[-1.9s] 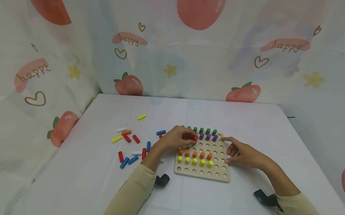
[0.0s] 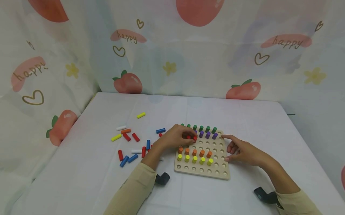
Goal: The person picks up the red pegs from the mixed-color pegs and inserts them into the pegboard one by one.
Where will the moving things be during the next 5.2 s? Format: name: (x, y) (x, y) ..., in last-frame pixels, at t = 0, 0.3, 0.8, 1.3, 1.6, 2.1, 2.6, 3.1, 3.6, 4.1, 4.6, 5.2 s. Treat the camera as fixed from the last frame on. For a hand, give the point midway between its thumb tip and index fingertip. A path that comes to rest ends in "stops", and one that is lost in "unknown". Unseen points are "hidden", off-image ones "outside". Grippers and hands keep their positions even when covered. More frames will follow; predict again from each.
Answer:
left hand: (202, 139) (202, 139) (201, 140) (197, 139) (193, 137) (177, 138) (152, 136) (136, 136) (131, 138) (133, 137) (137, 137) (137, 140)

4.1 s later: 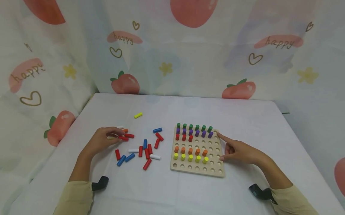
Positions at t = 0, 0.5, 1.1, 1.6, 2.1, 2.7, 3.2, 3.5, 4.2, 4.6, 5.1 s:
red peg: (123, 138) (126, 138) (126, 138) (131, 136) (145, 131) (159, 129) (170, 127) (177, 128) (192, 131) (198, 133) (200, 135)
left hand: (130, 137) (134, 137) (134, 140) (140, 138) (154, 133) (167, 130) (178, 129) (185, 129) (199, 133) (205, 135) (208, 137)

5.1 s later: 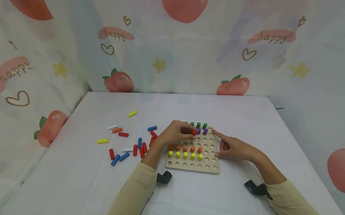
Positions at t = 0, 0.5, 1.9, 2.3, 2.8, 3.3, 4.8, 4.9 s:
left hand: (202, 134) (201, 135) (200, 135) (200, 137) (200, 137) (201, 136) (186, 133) (184, 133)

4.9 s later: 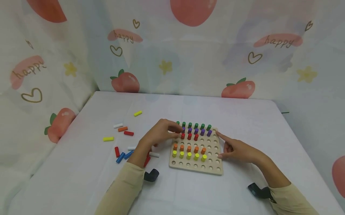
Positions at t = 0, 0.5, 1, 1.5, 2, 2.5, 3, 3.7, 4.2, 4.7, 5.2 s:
red peg: hidden hidden (157, 135) (155, 135) (154, 135) (155, 133) (156, 132) (156, 132) (162, 128) (168, 125) (173, 124)
left hand: (188, 133) (174, 133) (164, 133) (159, 134) (158, 133) (161, 130) (164, 133) (164, 134) (170, 130) (175, 127) (181, 126)

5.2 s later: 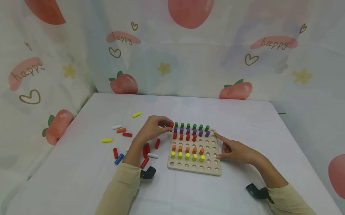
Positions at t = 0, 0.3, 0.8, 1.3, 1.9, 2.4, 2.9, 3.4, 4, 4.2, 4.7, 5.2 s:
red peg: (171, 125) (175, 125) (182, 125) (188, 126) (196, 128) (204, 130) (207, 131) (208, 131) (208, 132) (208, 132) (205, 133) (202, 134)
left hand: (179, 127) (183, 126) (190, 127) (196, 127) (203, 130) (212, 132) (215, 133) (215, 133) (215, 134) (214, 134) (212, 135) (210, 136)

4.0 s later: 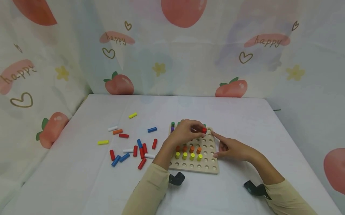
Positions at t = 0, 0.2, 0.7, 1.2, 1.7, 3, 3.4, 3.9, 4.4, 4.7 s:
red peg: (204, 130) (204, 130) (202, 132) (199, 133) (199, 133) (199, 136) stops
left hand: (211, 132) (211, 132) (209, 134) (207, 134) (206, 135) (206, 137) (206, 136) (204, 136) (193, 135) (186, 135)

